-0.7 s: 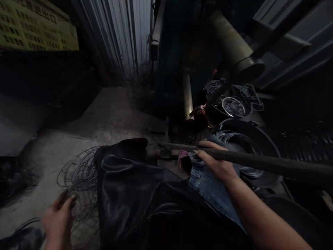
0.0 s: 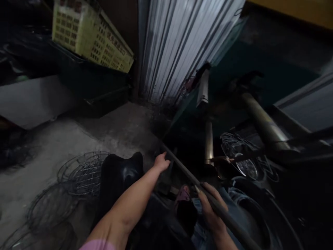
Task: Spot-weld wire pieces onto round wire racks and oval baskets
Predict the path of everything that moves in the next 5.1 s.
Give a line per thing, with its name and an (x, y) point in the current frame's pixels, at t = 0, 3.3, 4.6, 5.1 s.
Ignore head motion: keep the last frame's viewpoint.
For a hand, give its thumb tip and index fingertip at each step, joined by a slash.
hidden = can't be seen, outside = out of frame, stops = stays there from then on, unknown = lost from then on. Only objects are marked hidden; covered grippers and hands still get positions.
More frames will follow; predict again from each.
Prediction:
long dark pole: (206, 192) (174, 169) (162, 140) (165, 143)
left hand: (169, 163)/(168, 157) (173, 152)/(169, 146) (168, 143)/(165, 137) unknown
right hand: (198, 189)/(200, 185) (184, 190)/(183, 182) unknown

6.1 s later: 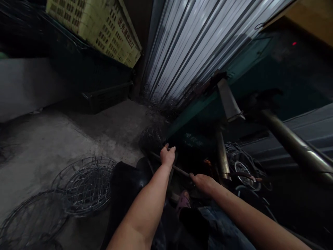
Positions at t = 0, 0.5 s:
long dark pole: (188, 175) (211, 204)
dark bundle of wire baskets: (152, 139) (156, 146)
left hand: (174, 147)/(167, 144) (175, 159)/(170, 152)
right hand: (197, 183)/(190, 175) (208, 206)/(199, 196)

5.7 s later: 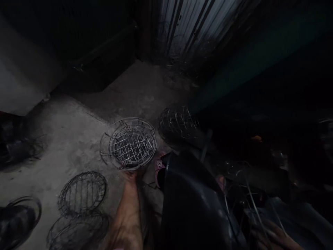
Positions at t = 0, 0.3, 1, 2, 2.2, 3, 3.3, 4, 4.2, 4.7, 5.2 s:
stack of oval wire baskets: hidden (141, 129) (154, 142) stops

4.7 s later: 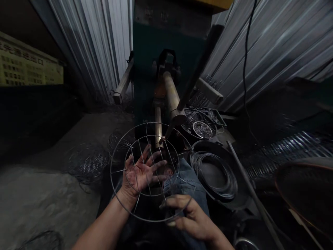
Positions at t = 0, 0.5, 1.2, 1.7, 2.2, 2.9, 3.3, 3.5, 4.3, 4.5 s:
round wire rack: (153, 171) (154, 173) (151, 172) (147, 173) (144, 171) (145, 169) (148, 169) (144, 167) (139, 157) (138, 157)
left hand: (133, 154)/(150, 146) (134, 154)/(151, 147) (132, 152)/(152, 144) (132, 152)/(151, 145) (129, 150)/(148, 141) (130, 150)/(149, 141) (134, 158)/(153, 142) (132, 164)/(147, 140) (121, 153)/(140, 136) (121, 153)/(140, 139)
right hand: (169, 225)/(159, 209) (165, 226)/(156, 213) (177, 143)/(177, 139) (167, 135)/(168, 133) (166, 132)/(166, 133) (165, 131)/(165, 131) (181, 151)/(181, 148) (175, 141)/(175, 141) (168, 135)/(168, 134) (175, 152)/(176, 142)

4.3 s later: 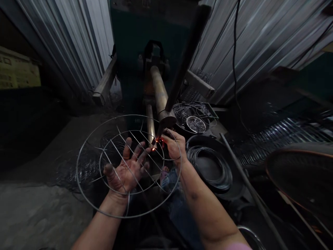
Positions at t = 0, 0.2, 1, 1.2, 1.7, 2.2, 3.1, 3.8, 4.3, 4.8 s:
round wire rack: (130, 164) (129, 164) (133, 177) (130, 173) (132, 166) (134, 167) (126, 160) (125, 159) (128, 155) (127, 153)
left hand: (107, 163)/(130, 139) (110, 161)/(131, 143) (141, 176)/(137, 150) (141, 171)/(133, 147) (142, 164)/(133, 143) (142, 168)/(134, 144) (147, 161)/(123, 142) (145, 157)/(120, 142) (146, 154)/(121, 141) (130, 146)/(149, 144)
right hand: (161, 136)/(161, 135) (169, 153)/(170, 142) (166, 143)/(167, 141) (163, 138)/(162, 137) (160, 133)/(159, 131) (165, 144)/(167, 135) (170, 153)/(171, 151) (165, 140)/(165, 138) (163, 137)/(164, 136) (166, 171)/(166, 167)

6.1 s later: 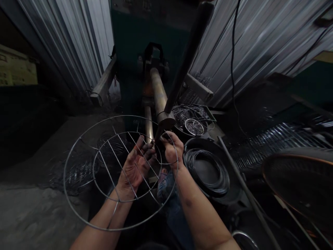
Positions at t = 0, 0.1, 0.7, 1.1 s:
round wire rack: (123, 169) (122, 170) (127, 178) (126, 178)
left hand: (137, 149)/(143, 138) (137, 149)/(144, 138) (146, 158)/(144, 138) (140, 157)/(134, 138)
right hand: (162, 139)/(162, 138) (162, 138)/(162, 137) (171, 158)/(172, 157) (165, 147)/(166, 145)

